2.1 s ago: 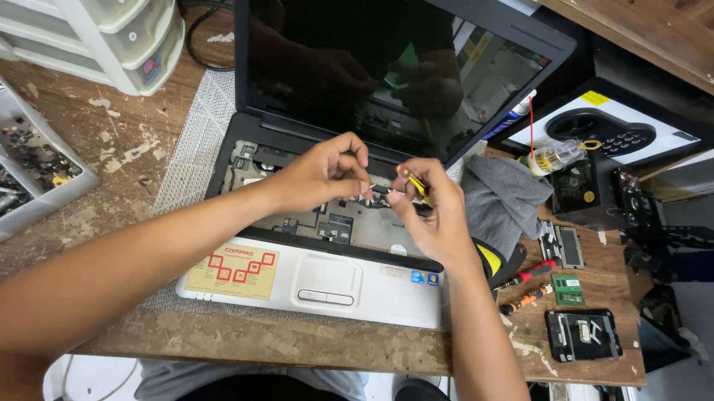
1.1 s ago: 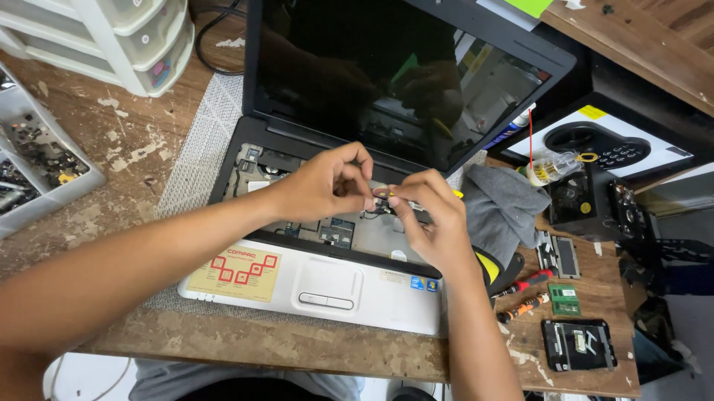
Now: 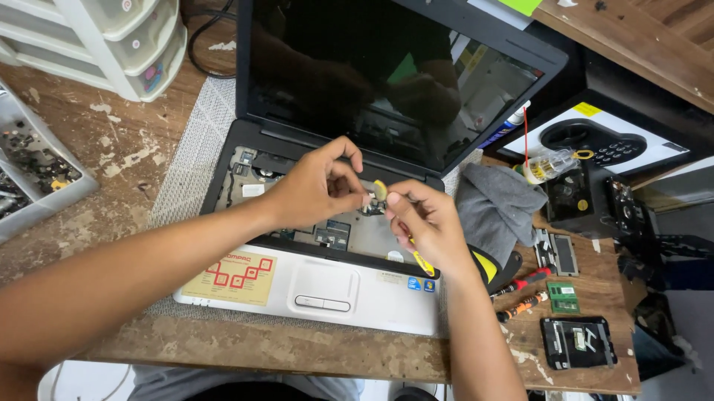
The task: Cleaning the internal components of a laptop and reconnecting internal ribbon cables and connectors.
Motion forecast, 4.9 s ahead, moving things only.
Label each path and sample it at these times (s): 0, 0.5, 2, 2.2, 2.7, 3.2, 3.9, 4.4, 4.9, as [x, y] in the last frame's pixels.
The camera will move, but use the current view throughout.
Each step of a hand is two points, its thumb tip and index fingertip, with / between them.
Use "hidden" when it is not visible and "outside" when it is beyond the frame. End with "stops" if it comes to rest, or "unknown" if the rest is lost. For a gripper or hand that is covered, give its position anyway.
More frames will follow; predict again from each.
yellow utility knife: [421, 257] [435, 254] [446, 221] stops
small strip of yellowish tape: [380, 190] [401, 185] hidden hidden hidden hidden hidden hidden hidden
short white ribbon cable: hidden hidden [351, 186] [351, 186] [351, 186] [351, 186] [351, 186] [337, 181] [324, 177]
left hand: [363, 201]/[361, 175] [360, 194]/[357, 173] [297, 201]/[313, 199] [295, 204]/[317, 202] [294, 197]/[318, 193] [292, 194]/[316, 190] [291, 187]/[329, 170] [282, 160]/[311, 149] [282, 153]/[301, 151]
right hand: [391, 196]/[381, 207] [412, 191]/[403, 205] [386, 210]/[366, 206] [398, 210]/[371, 211] [355, 222]/[347, 204] [355, 238]/[353, 233] [351, 217]/[342, 215] [343, 184]/[329, 185] [332, 194]/[321, 196]

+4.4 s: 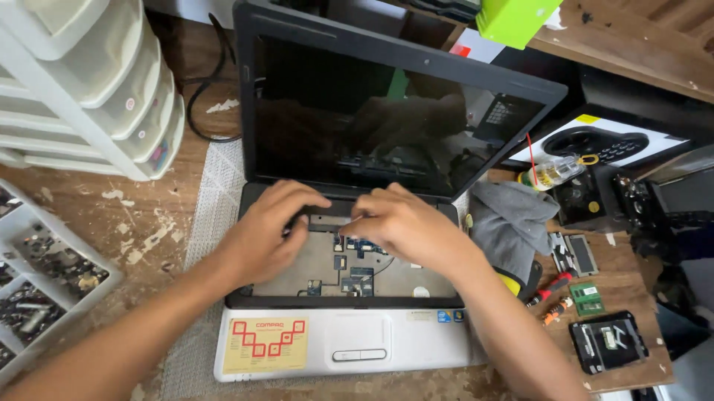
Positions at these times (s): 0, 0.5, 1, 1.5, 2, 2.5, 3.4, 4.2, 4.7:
short white ribbon cable: [356, 227] [343, 224] [329, 222] [330, 221] [329, 222] [327, 226] [334, 228] stops
left hand: [302, 219]/[329, 205] [302, 214]/[321, 211] [311, 218]/[319, 221] [314, 224]/[321, 225] [315, 225]/[321, 226] [315, 225]/[320, 227] [326, 242]/[328, 231] stops
right hand: [365, 234]/[352, 238] [353, 241]/[344, 245] [355, 235]/[345, 241] [353, 237]/[341, 240] [348, 235]/[340, 240] [350, 239]/[341, 240] [348, 240]/[342, 240] [346, 232]/[343, 241] [343, 235]/[343, 240]

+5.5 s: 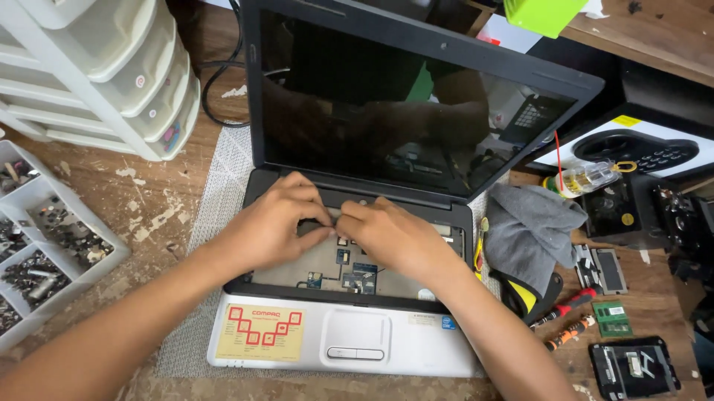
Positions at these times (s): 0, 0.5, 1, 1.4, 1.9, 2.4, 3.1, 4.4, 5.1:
short white ribbon cable: [336, 223] [334, 222] [335, 222] [338, 225] [344, 227] [350, 222] [350, 221] hidden hidden
left hand: [327, 233]/[324, 231] [325, 232]/[327, 229] [324, 235]/[324, 230] [327, 235]/[327, 231] [337, 230]/[336, 228] [343, 219]/[339, 220] [337, 226]/[338, 217] [268, 178]/[283, 184] [288, 220]/[289, 201]
right hand: [362, 236]/[347, 234] [353, 231]/[346, 234] [353, 231]/[347, 236] [346, 232]/[341, 230] [349, 228]/[347, 230] [351, 226]/[356, 225] [351, 227]/[357, 227] [348, 227]/[349, 233] [343, 236]/[333, 230]

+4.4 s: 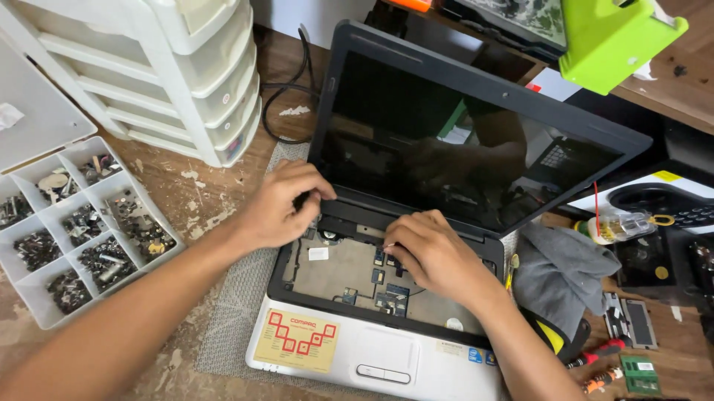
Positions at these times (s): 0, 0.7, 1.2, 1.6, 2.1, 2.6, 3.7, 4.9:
left hand: [318, 194]/[332, 200] [332, 235]/[334, 218] [330, 235]/[330, 221] [332, 233]/[327, 226] [315, 237]/[319, 224] [323, 227]/[317, 223] [319, 235]/[323, 231] [305, 215]/[315, 196]
right hand: [388, 248]/[389, 254] [383, 256]/[375, 249] [383, 256]/[375, 246] [372, 252]/[368, 242] [374, 251]/[370, 244] [382, 246]/[375, 240] [378, 245]/[377, 245] [380, 247]/[374, 238]

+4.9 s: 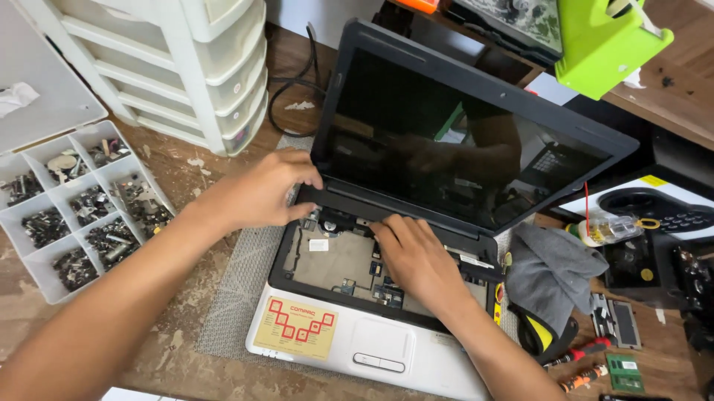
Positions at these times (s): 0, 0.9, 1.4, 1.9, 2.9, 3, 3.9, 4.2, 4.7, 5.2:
left hand: [308, 207]/[319, 189] [311, 204]/[306, 195] [315, 204]/[302, 177] [307, 228]/[313, 205] [322, 230]/[314, 213] [323, 225]/[316, 207] [335, 210]/[333, 193] [340, 209]/[339, 196] [334, 202]/[340, 199] [339, 232]/[340, 206]
right hand: [379, 240]/[374, 231] [374, 242]/[377, 246] [377, 236]/[366, 233] [367, 239]/[364, 236] [369, 241]/[369, 239] [371, 240]/[368, 234] [384, 228]/[381, 217] [392, 226]/[394, 204] [388, 223]/[390, 211] [390, 223]/[391, 213]

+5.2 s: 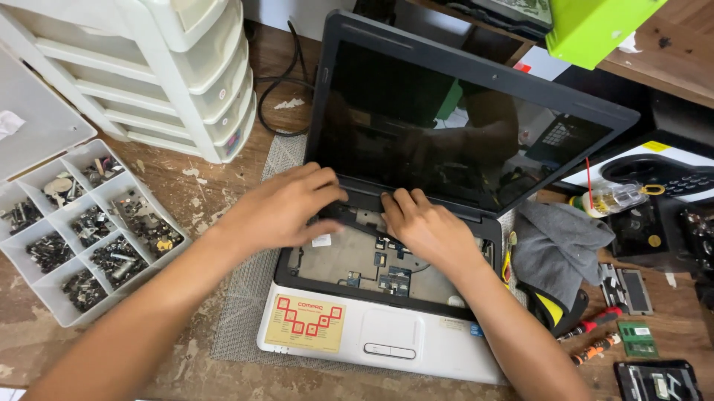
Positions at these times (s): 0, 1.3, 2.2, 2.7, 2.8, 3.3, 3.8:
long black speaker bar: [385, 235] [384, 246] [391, 242] [407, 235] [407, 233] [404, 215] [415, 222]
left hand: [340, 228]/[338, 202] [327, 250]/[318, 223] [339, 234]/[343, 204] [342, 230]/[346, 198] [342, 227]/[343, 193] [383, 223]/[376, 185] [389, 219]/[396, 211]
right hand: [390, 214]/[391, 203] [390, 212]/[394, 206] [412, 223]/[396, 213] [430, 258]/[417, 242] [427, 257]/[417, 244] [440, 228]/[434, 221] [448, 232]/[445, 225]

